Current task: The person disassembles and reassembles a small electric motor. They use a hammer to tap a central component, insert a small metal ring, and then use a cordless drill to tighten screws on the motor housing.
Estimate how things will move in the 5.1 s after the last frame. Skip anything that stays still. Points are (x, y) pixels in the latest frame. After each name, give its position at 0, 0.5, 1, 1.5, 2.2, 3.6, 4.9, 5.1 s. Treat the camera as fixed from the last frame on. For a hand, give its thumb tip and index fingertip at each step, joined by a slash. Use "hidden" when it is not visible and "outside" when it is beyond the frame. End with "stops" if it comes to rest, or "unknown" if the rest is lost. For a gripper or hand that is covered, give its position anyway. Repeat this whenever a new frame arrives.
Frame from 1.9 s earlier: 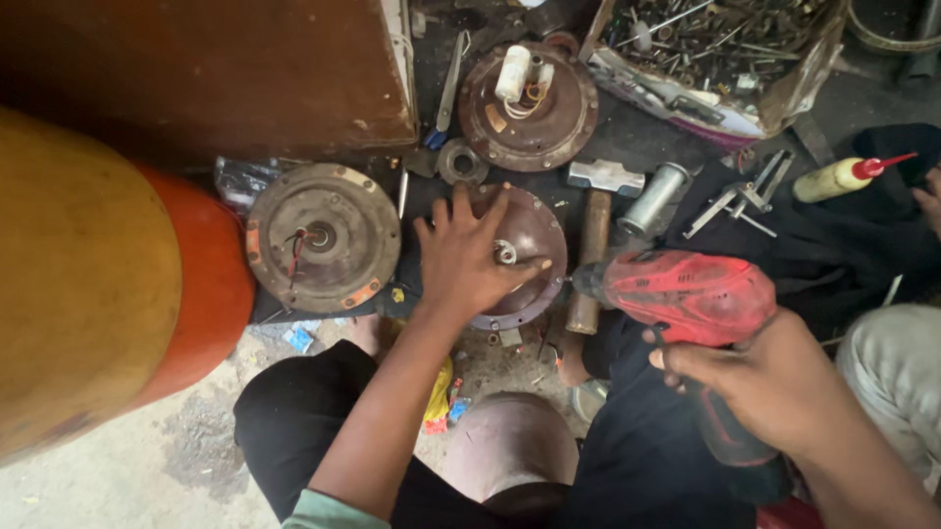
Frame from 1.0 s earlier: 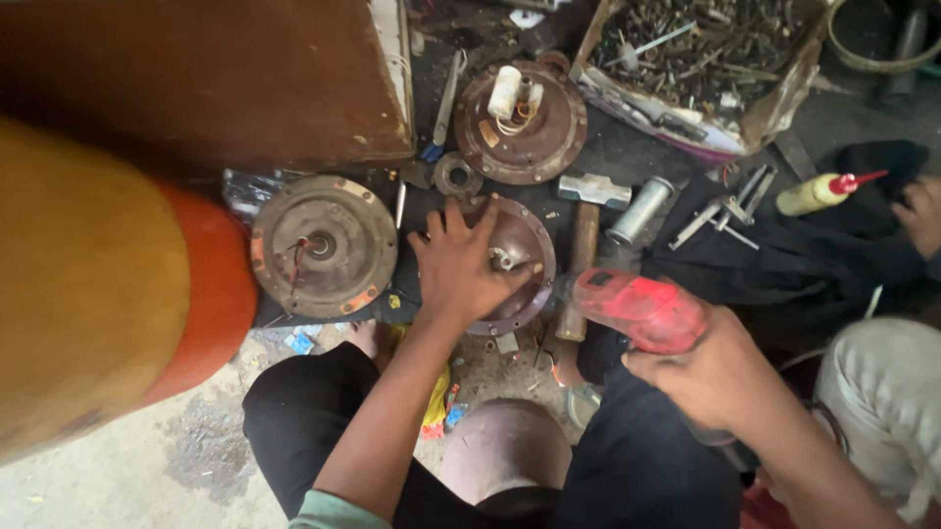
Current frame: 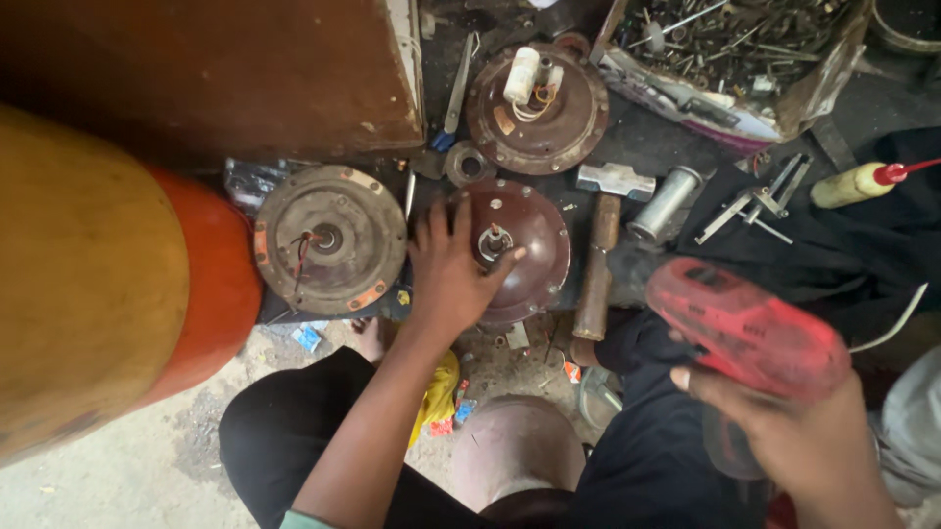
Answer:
red cordless drill: (743, 350) (704, 310) (665, 258) (688, 249) (769, 315) (685, 210) (699, 224) (699, 224)
glossy maroon fan motor: (500, 251) (502, 252) (502, 252) (502, 252) (497, 246) (494, 253) (521, 323) (544, 337)
left hand: (519, 258)/(464, 196) (522, 259)/(486, 196) (525, 265)/(495, 192) (525, 267)/(492, 193) (493, 244)/(502, 211) (556, 219)/(528, 241) (670, 404)/(568, 412) (651, 389)/(569, 408)
right hand: (685, 383)/(698, 319) (664, 346)/(666, 292) (660, 309)/(668, 279) (665, 293)/(669, 276) (720, 355)/(734, 271) (641, 264)/(664, 220) (527, 338)/(505, 317) (531, 332)/(510, 314)

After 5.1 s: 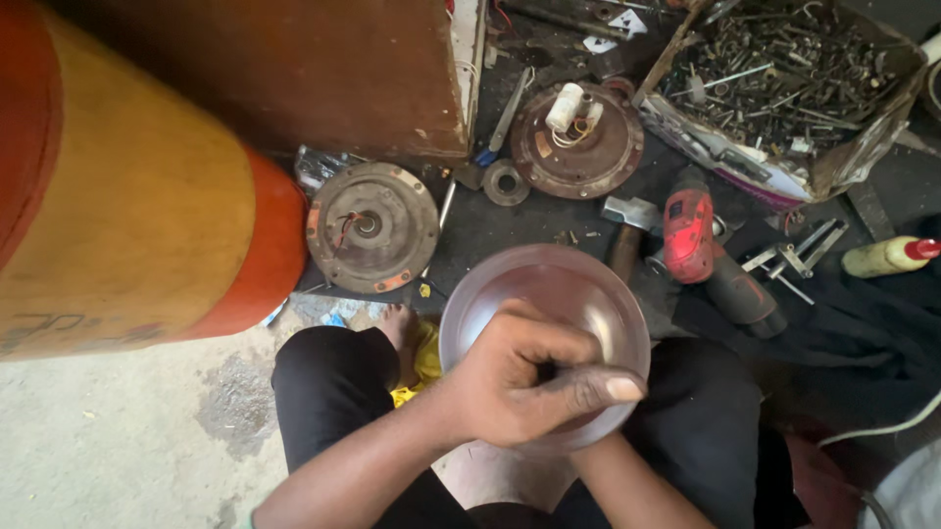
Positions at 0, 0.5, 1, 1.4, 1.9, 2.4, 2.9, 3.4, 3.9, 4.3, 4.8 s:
glossy maroon fan motor: (545, 345) (542, 360) (545, 354) (545, 340) (507, 273) (506, 288) (509, 271) (510, 266) (521, 278) (523, 277) (516, 274)
wooden-handled steel hammer: (623, 253) (623, 253) (623, 253) (623, 253) (623, 253) (620, 266) (637, 380) (595, 380) (706, 277) (698, 263) (674, 260)
left hand: (624, 393)/(549, 401) (596, 372)/(564, 396) (586, 359)/(567, 384) (555, 350)/(507, 249) (536, 278)/(507, 194) (538, 283)/(492, 213) (532, 257)/(500, 206) (521, 238)/(493, 200) (559, 281)/(517, 221) (520, 283)/(537, 251) (555, 279)/(529, 226)
right hand: (537, 343)/(520, 324) (529, 339)/(513, 323) (516, 339)/(510, 311) (588, 302)/(538, 278) (595, 300)/(640, 287) (611, 304)/(617, 254) (604, 377)/(625, 366) (566, 383)/(585, 362) (691, 304)/(722, 253) (720, 253)/(744, 229) (562, 329)/(569, 327)

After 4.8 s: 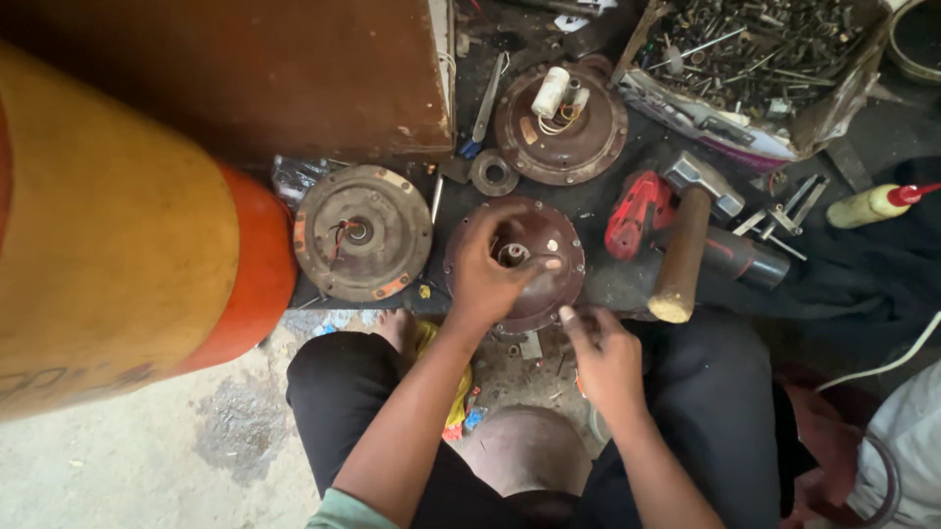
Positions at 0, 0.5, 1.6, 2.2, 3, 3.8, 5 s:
glossy maroon fan motor: (515, 264) (531, 320) (512, 313) (543, 352) (529, 366) (517, 266) (514, 269)
left hand: (555, 265)/(523, 214) (558, 310)/(546, 307) (581, 279)/(583, 311) (602, 316)/(604, 339) (529, 300)/(538, 334) (495, 225)/(518, 223) (514, 264)/(514, 245)
right hand: (565, 313)/(570, 311) (582, 308)/(553, 279) (492, 294)/(491, 271) (525, 311)/(513, 280) (542, 346)/(520, 310) (567, 313)/(574, 298) (523, 273)/(527, 250)

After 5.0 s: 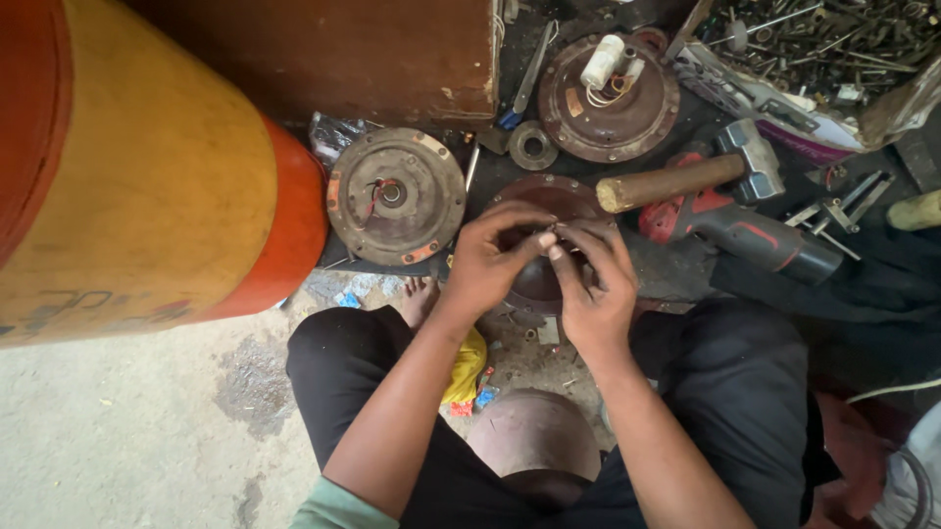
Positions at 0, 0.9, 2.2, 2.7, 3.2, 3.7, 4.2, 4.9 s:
left hand: (546, 241)/(547, 221) (544, 218)/(545, 227) (554, 237)/(551, 212) (543, 213)/(538, 204) (531, 227)/(531, 217) (551, 232)/(534, 212) (527, 234)/(529, 214) (520, 237)/(534, 214)
right hand: (554, 250)/(561, 227) (564, 251)/(570, 248) (581, 236)/(584, 211) (620, 257)/(624, 233) (600, 258)/(600, 241) (586, 261)/(586, 245) (580, 264)/(579, 250) (656, 175)/(639, 170)

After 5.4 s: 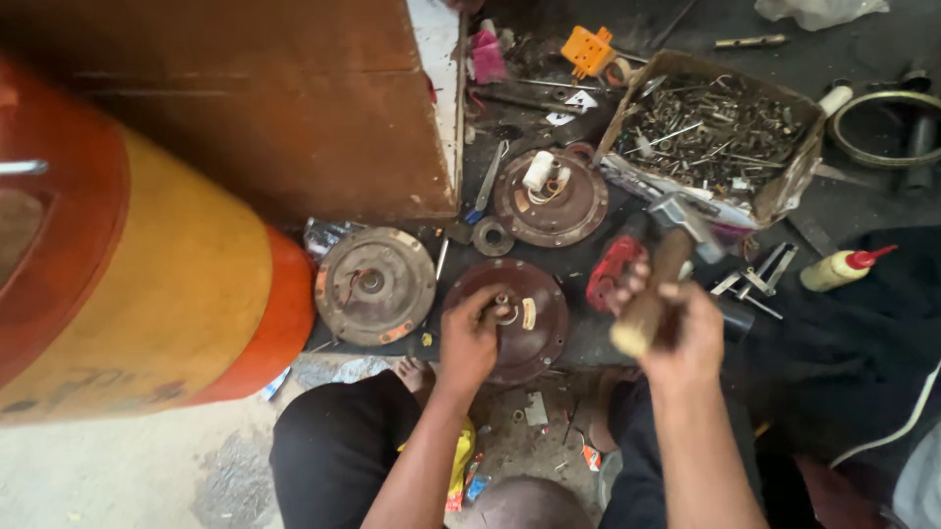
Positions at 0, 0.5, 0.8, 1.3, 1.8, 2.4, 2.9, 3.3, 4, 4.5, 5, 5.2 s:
wooden-handled steel hammer: (666, 267) (574, 433) (562, 430) (569, 405) (570, 411) (562, 414) (567, 417) (580, 405) (566, 419) (573, 424) stops
green-handled screwdriver: hidden hidden hidden hidden hidden hidden hidden hidden (424, 252) (462, 259) (468, 264) (472, 265)
left hand: (498, 311)/(504, 291) (489, 303)/(494, 283) (514, 307)/(489, 261) (882, 356)/(876, 307) outside outside outside outside (458, 272)/(468, 264) (486, 280)/(488, 269) (492, 283)/(488, 270) (495, 283)/(490, 272)
right hand: (665, 288)/(651, 259) (551, 404)/(551, 407) (534, 403)/(541, 406) (532, 406)/(542, 414) (525, 381)/(541, 395) (519, 385)/(541, 401) (517, 382)/(539, 400) (521, 386)/(542, 401) (544, 389)/(551, 396) (552, 395)/(564, 401) stops

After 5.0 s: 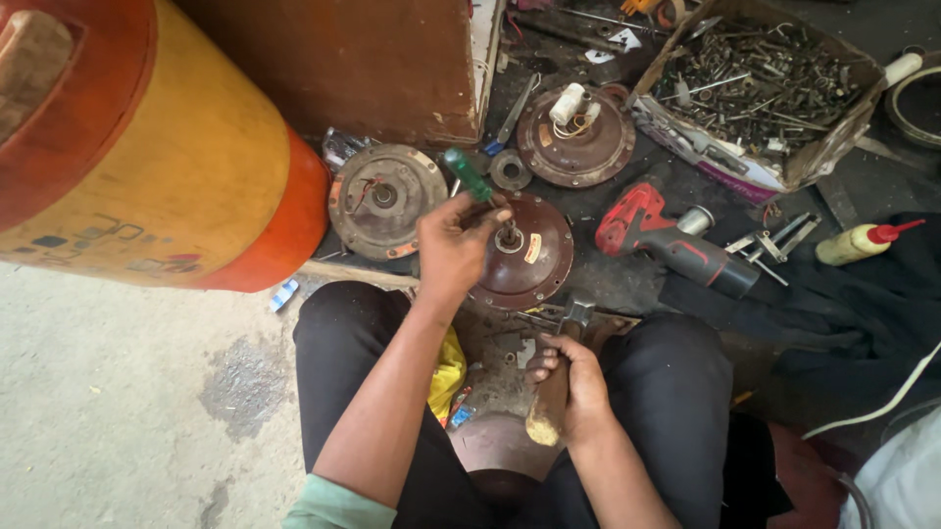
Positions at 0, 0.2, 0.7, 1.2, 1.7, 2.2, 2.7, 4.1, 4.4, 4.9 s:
wooden-handled steel hammer: (560, 363) (560, 362) (560, 362) (601, 325) (560, 216) (572, 197) (588, 170) (652, 203) (647, 206) (626, 204)
green-handled screwdriver: (482, 193) (486, 193) (513, 194) (519, 194) (522, 197) (521, 194) (517, 191) (498, 188) (505, 189) (511, 197)
left hand: (504, 215)/(501, 201) (506, 215)/(503, 203) (518, 216)/(510, 207) (512, 217)/(515, 207) (516, 213)/(520, 201) (512, 215)/(520, 202) (512, 217)/(515, 205) stops
right hand: (545, 337)/(555, 346) (546, 336)/(555, 345) (546, 336)/(557, 347) (560, 335)/(587, 302) (537, 251)/(555, 164) (547, 230)/(564, 158) (553, 210)/(579, 116) (607, 264)/(624, 162) (605, 267)/(620, 170) (588, 263)/(606, 162)

